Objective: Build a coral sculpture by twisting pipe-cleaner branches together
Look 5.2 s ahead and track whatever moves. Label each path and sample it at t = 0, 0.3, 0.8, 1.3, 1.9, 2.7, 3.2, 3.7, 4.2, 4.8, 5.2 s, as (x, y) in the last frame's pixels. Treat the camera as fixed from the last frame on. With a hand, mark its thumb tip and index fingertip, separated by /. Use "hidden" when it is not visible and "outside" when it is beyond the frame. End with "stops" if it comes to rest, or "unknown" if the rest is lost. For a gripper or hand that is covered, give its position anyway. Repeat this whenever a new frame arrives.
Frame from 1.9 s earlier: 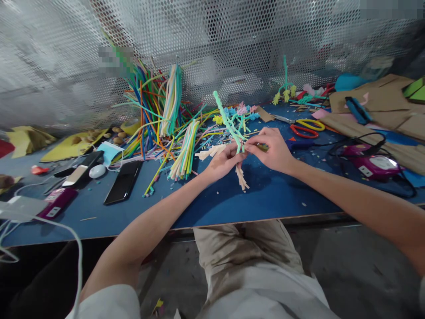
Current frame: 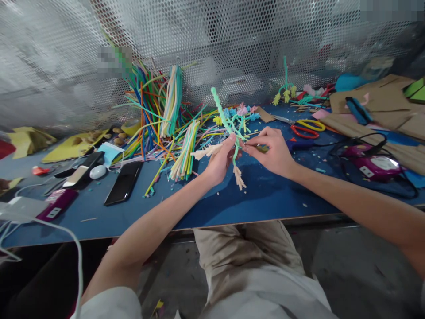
pipe-cleaner coral sculpture with green stem: (237, 142) (234, 144) (241, 142) (244, 140) (244, 138) (244, 141) (242, 142) (241, 143) (243, 144) (240, 145) (248, 140)
left hand: (236, 133)/(242, 146) (229, 127)/(238, 153) (248, 152)/(248, 143) (238, 145)/(235, 147) (241, 139)/(246, 146) (251, 150)/(241, 159) (250, 148)/(243, 152) (248, 150)/(242, 152) (246, 154)/(243, 154) (236, 144)/(233, 146) (236, 150)/(234, 149)
right hand: (242, 148)/(243, 148) (242, 150)/(242, 152) (248, 143)/(246, 144) (251, 140)/(250, 141) (253, 135)/(251, 135) (249, 138)/(248, 140) (247, 140)/(247, 141) (246, 143)/(245, 146) (247, 146)/(246, 149) (244, 146)/(250, 155) (252, 141)/(252, 143)

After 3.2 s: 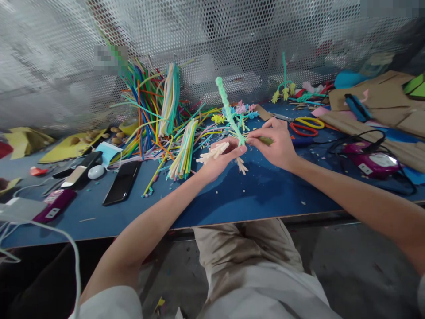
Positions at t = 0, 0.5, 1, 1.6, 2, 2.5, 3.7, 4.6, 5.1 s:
left hand: (248, 147)/(241, 150) (246, 148)/(241, 151) (244, 152)/(242, 153) (234, 142)/(231, 145) (234, 148)/(233, 148) (234, 144)/(230, 130) (232, 143)/(230, 146) (233, 146)/(238, 144) (231, 153)/(240, 144)
right hand: (245, 138)/(245, 139) (244, 141)/(243, 144) (245, 144)/(244, 147) (242, 145)/(248, 154) (250, 139)/(250, 141) (250, 139)/(254, 144) (252, 149)/(243, 140) (253, 141)/(244, 142) (266, 130)/(263, 126)

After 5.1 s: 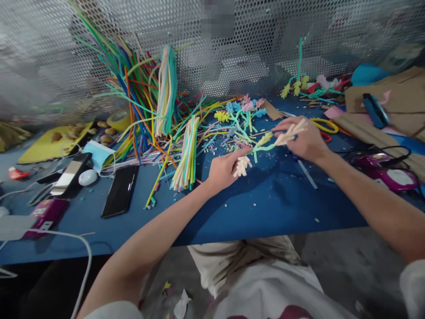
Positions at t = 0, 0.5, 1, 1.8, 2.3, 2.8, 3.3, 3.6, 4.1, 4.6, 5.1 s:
pipe-cleaner coral sculpture with green stem: (256, 148) (246, 141) (235, 137) (239, 145) (237, 145) (237, 147) (239, 149) (238, 149) (234, 143) (245, 143) (263, 146)
scissors with red and yellow handles: (321, 127) (316, 116) (311, 106) (264, 148) (263, 149) (260, 156) (262, 157) (261, 154) (293, 117) (329, 131) (329, 131)
left hand: (241, 162)/(251, 152) (240, 152)/(244, 155) (236, 143)/(236, 142) (247, 152)/(243, 148) (245, 150)/(245, 152) (245, 150)/(238, 155) (246, 152)/(242, 156) (244, 151)/(241, 155) (241, 148)/(240, 152) (246, 151)/(249, 156) (265, 173)/(261, 174)

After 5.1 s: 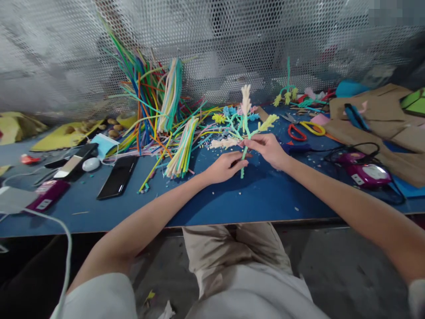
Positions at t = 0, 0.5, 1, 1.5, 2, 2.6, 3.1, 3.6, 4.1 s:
pipe-cleaner coral sculpture with green stem: (247, 139) (275, 120) (275, 119) (271, 120) (270, 121) (268, 123) (269, 122) (269, 122) (261, 127)
long mint-green pipe cleaner: hidden hidden hidden hidden hidden hidden (163, 88) (153, 56) (225, 71)
bundle of teal and cream pipe cleaners: (171, 96) (171, 96) (171, 96) (172, 91) (185, 96) (182, 101) stops
left hand: (248, 163)/(247, 167) (250, 172)/(253, 169) (225, 102)/(224, 106) (174, 101)/(161, 96) (186, 118)/(173, 110) (175, 104)/(172, 113) (158, 88)/(163, 94) (139, 39)/(128, 23) (214, 69)/(219, 64)
right hand: (244, 142)/(243, 148) (275, 110)/(271, 123) (273, 112)/(269, 125) (268, 116)/(264, 127) (268, 117)/(264, 128) (267, 117)/(264, 130) (265, 118)/(264, 128) (266, 116)/(263, 128) (257, 124)/(256, 135)

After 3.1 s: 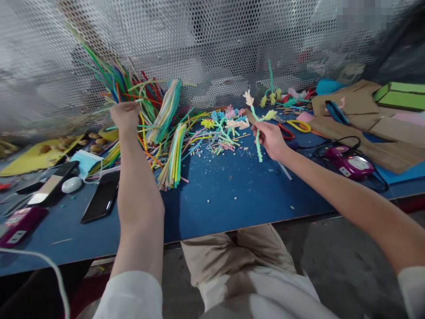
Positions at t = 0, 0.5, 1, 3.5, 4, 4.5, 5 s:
pipe-cleaner coral sculpture with green stem: (257, 124) (257, 125) (251, 130) (256, 124) stops
long mint-green pipe cleaner: (147, 98) (132, 67) (208, 79) (218, 47) (220, 47) stops
left hand: (141, 99)/(148, 104) (115, 51)/(102, 36) (197, 78)/(201, 72) (245, 126)/(241, 126) unknown
right hand: (253, 121)/(253, 131) (254, 119)/(252, 131) (246, 127)/(246, 138) (247, 130)/(249, 129) (245, 133)/(248, 129) (243, 139)/(248, 126) (243, 139)/(249, 128)

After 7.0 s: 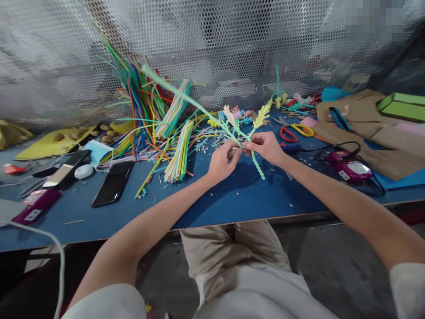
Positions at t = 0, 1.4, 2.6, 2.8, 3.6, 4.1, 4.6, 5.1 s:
long mint-green pipe cleaner: (196, 105) (215, 108) (186, 133) (199, 149) (188, 143) (182, 143) (186, 162) (186, 159)
right hand: (242, 146)/(247, 150) (241, 148)/(245, 150) (239, 146)/(252, 152) (240, 146)/(253, 152) (248, 145)/(239, 146) (240, 150)/(239, 148) (245, 143)/(242, 148) (241, 148)/(246, 152)

